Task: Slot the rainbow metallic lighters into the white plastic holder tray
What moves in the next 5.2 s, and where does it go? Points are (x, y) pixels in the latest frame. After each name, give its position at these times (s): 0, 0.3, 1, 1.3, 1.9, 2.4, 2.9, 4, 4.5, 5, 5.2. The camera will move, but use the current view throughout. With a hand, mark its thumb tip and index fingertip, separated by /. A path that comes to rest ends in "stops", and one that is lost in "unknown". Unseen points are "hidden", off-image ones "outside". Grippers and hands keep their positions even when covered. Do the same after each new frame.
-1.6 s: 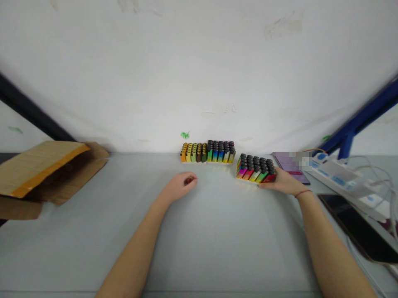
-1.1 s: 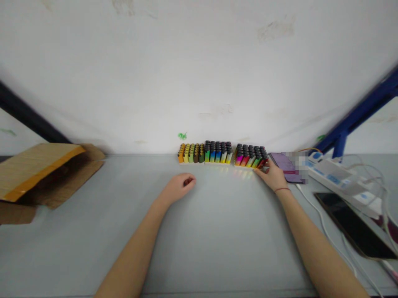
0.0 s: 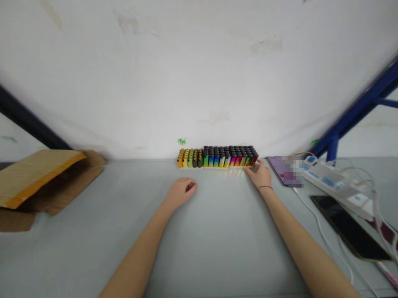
white plastic holder tray: (243, 163) (243, 163) (243, 163) (243, 163) (243, 163) (243, 163) (241, 165) hidden (243, 203) (199, 215) (199, 215)
left hand: (196, 186)/(197, 187) (212, 198)/(212, 185) stops
right hand: (245, 167)/(257, 160) (224, 193)/(229, 176) unknown

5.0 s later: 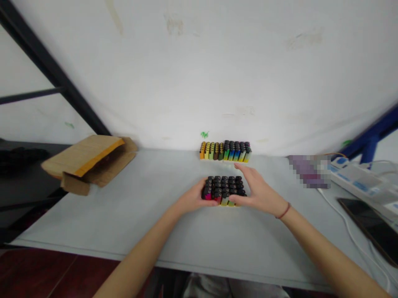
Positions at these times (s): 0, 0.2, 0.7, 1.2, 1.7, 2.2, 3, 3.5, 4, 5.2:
bunch of rainbow lighters: hidden hidden (209, 187) (209, 185) (204, 184) (187, 176) (182, 165) (188, 157) stops
left hand: (217, 204)/(215, 180) (215, 199)/(217, 178) (213, 197)/(215, 185) (213, 192)/(213, 176) (208, 184)/(207, 174) (190, 171)/(186, 166) (193, 168)/(189, 161) (188, 164)/(187, 154) (197, 158)/(191, 149) (222, 198)/(221, 182)
right hand: (229, 198)/(232, 166) (212, 202)/(207, 175) (209, 194)/(209, 187) (213, 190)/(204, 180) (210, 182)/(201, 178) (195, 172)/(188, 164) (213, 190)/(212, 179) (214, 204)/(212, 180) (212, 206)/(209, 190) (220, 195)/(216, 191)

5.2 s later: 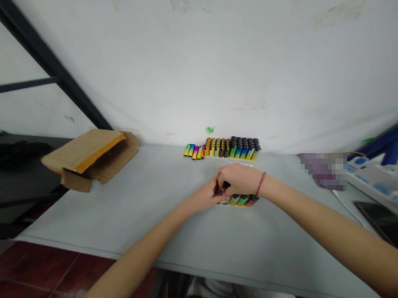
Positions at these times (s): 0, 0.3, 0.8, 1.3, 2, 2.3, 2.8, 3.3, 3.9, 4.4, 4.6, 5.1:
bunch of rainbow lighters: (223, 190) (222, 187) (221, 186) (222, 186) (188, 166) stops
blue-gold metallic lighter: hidden hidden (235, 173) (232, 171) (197, 174) (193, 170) (198, 167) (198, 168) (202, 166) stops
red-gold metallic lighter: hidden hidden hidden hidden hidden hidden (176, 163) (180, 188) (180, 179) (179, 182) stops
left hand: (229, 198)/(227, 181) (230, 196)/(228, 179) (228, 191)/(225, 178) (229, 193)/(226, 180) (191, 168)/(185, 163) (192, 164)/(179, 155) (188, 170)/(182, 161) (185, 170)/(185, 161) (185, 182)/(181, 177) (236, 213)/(227, 178) (246, 207)/(241, 182) (242, 200)/(238, 188)
right hand: (227, 195)/(222, 191) (225, 192)/(219, 187) (226, 182)/(222, 172) (238, 174)/(233, 170) (201, 171)/(198, 173) (196, 178)/(195, 168) (201, 181)/(201, 171) (200, 177)/(197, 170) (207, 178)/(203, 168) (238, 204)/(229, 188) (239, 201)/(232, 189) (243, 194)/(235, 183)

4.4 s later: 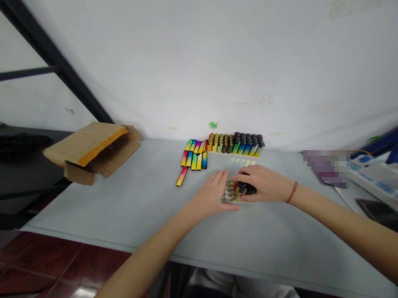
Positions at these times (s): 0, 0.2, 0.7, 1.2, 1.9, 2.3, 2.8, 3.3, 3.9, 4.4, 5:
white plastic holder tray: (235, 193) (239, 196) (243, 196) (243, 199) (241, 194) (241, 194) (241, 194) (241, 194) (241, 194) (244, 198) (253, 202)
bunch of rainbow lighters: hidden hidden (243, 184) (240, 185) (168, 161) (178, 172) (182, 178) (188, 175) (189, 176) stops
blue-gold metallic lighter: hidden hidden hidden hidden (209, 177) (199, 181) (201, 180) (202, 180) (210, 184) stops
left hand: (239, 208)/(230, 174) (248, 203)/(244, 178) (244, 196)/(241, 184) (241, 191)/(238, 179) (174, 165)/(171, 162) (185, 170)/(180, 176) (181, 169)/(173, 165) (189, 170)/(185, 167) (210, 174)/(199, 160) (249, 204)/(245, 188) (244, 198)/(246, 185)
right hand: (240, 200)/(231, 184) (242, 197)/(235, 185) (246, 190)/(238, 179) (247, 186)/(244, 186) (210, 172)/(207, 169) (205, 176)/(202, 168) (202, 183)/(197, 177) (201, 182)/(199, 178) (248, 201)/(246, 192) (252, 201)/(250, 193) (253, 194)/(254, 196)

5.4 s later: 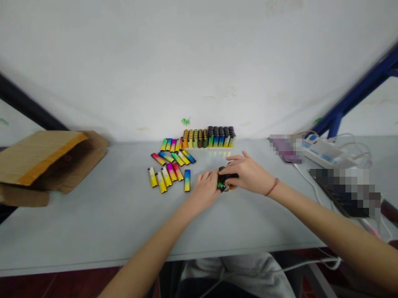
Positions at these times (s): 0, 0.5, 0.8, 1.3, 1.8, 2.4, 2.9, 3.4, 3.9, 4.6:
white plastic holder tray: (224, 187) (224, 185) (216, 184) (216, 184) (216, 184) (220, 185) (224, 179) (213, 186) stops
bunch of rainbow lighters: (223, 181) (222, 179) (216, 173) (164, 154) (170, 160) (170, 166) stops
bunch of rainbow lighters: hidden hidden hidden hidden (232, 173) (231, 170) (233, 165) (212, 164) (166, 146) (174, 151)
left hand: (219, 186)/(221, 173) (217, 184)/(218, 173) (218, 180)/(216, 167) (171, 160)/(162, 150) (178, 161)/(166, 153) (212, 175)/(205, 158) (229, 187)/(221, 171) (204, 159)/(205, 159) (154, 145)/(157, 149) (166, 145)/(169, 144)
right hand: (228, 180)/(220, 179) (224, 175)/(213, 174) (220, 170)/(209, 164) (204, 162)/(197, 148) (225, 178)/(224, 166) (223, 171)/(225, 163) (226, 162)/(226, 161) (203, 160)/(205, 163) (167, 146)/(171, 145) unknown

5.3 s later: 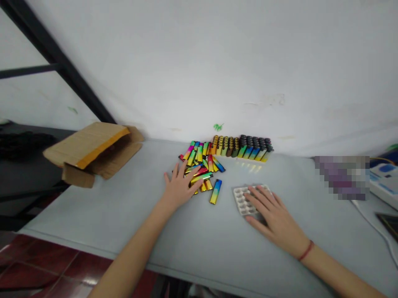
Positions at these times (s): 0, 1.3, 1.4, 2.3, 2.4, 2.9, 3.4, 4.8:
white plastic holder tray: (251, 199) (289, 157) stops
tray of blue-green lighters: (255, 149) (255, 149) (255, 149) (255, 149) (255, 149) (255, 149) (254, 147) (257, 158)
left hand: (200, 180)/(198, 166) (242, 169)/(241, 162) (244, 168)/(242, 161) (243, 166)/(241, 160) (243, 166)/(241, 160) (239, 165)/(234, 159) (240, 163)/(235, 155) (237, 167)/(233, 159)
right hand: (249, 217)/(244, 196) (260, 168)/(257, 164) (258, 168)/(255, 164) (251, 167)/(250, 163) (251, 167)/(250, 166) (262, 167)/(262, 161) (261, 162)/(260, 162) (257, 175)/(264, 161)

